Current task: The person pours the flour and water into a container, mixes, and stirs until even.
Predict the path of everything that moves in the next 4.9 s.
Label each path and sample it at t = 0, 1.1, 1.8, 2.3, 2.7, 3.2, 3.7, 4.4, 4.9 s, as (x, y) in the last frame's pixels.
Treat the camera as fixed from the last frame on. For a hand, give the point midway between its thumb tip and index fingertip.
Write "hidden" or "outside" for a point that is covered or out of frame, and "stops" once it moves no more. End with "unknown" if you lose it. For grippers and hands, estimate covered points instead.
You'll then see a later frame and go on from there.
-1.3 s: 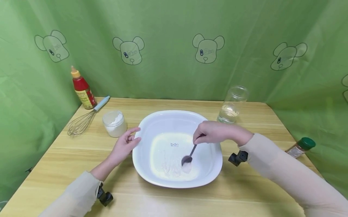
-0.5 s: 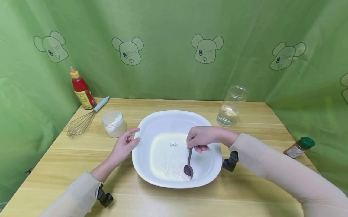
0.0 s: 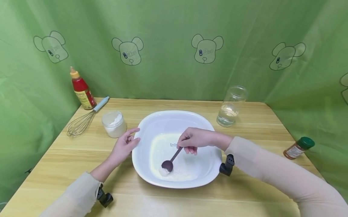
dark brown spoon: (173, 158) (186, 162) (188, 144) (190, 153) (189, 161) (185, 149) (186, 150) (183, 143) (180, 144)
right hand: (188, 148) (199, 150) (200, 141) (201, 145) (199, 151) (196, 143) (198, 144) (196, 141) (194, 142)

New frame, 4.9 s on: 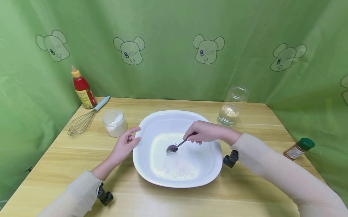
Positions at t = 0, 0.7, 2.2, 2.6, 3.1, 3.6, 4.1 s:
dark brown spoon: (181, 144) (177, 147) (187, 141) (188, 155) (194, 155) (193, 137) (191, 138)
right hand: (195, 142) (193, 142) (201, 139) (202, 145) (206, 145) (208, 135) (204, 137)

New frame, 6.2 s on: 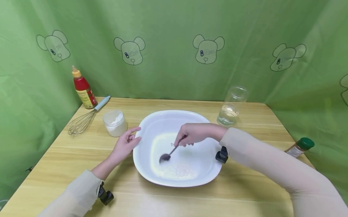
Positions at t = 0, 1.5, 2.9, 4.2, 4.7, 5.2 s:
dark brown spoon: (172, 151) (176, 164) (192, 153) (197, 153) (193, 151) (197, 149)
right hand: (187, 145) (189, 154) (204, 147) (208, 146) (206, 147) (209, 144)

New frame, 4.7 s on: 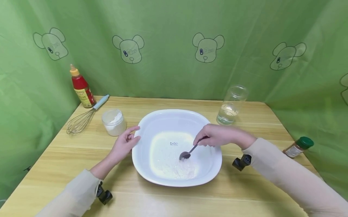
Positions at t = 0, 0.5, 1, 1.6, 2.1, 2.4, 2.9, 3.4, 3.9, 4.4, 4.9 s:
dark brown spoon: (192, 150) (196, 148) (203, 151) (189, 161) (188, 158) (186, 149) (183, 152) (182, 159) (175, 156) (184, 164) (193, 156)
right hand: (206, 146) (209, 143) (212, 145) (199, 151) (200, 151) (199, 147) (197, 148) (192, 149) (188, 151) (195, 157) (203, 150)

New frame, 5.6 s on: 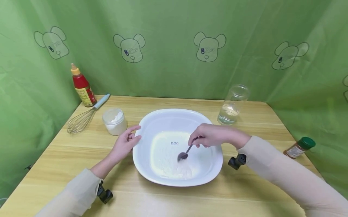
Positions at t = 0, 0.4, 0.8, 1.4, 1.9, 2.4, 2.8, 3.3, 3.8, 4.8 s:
dark brown spoon: (188, 150) (189, 150) (190, 156) (186, 151) (191, 159) (192, 160) (199, 159) (187, 155) (182, 157) (186, 155)
right hand: (200, 147) (202, 146) (204, 149) (200, 146) (204, 152) (205, 154) (210, 150) (200, 152) (194, 154) (199, 151)

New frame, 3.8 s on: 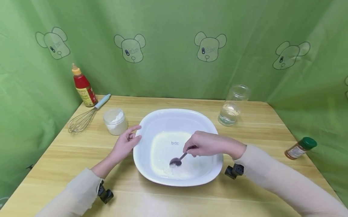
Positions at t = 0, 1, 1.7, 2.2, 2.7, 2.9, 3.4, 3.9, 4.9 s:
dark brown spoon: (182, 157) (186, 155) (186, 153) (192, 153) (191, 154) (190, 155) (192, 158) (182, 151) (189, 159)
right hand: (194, 154) (200, 151) (202, 147) (204, 145) (203, 146) (202, 148) (205, 152) (198, 147) (202, 152)

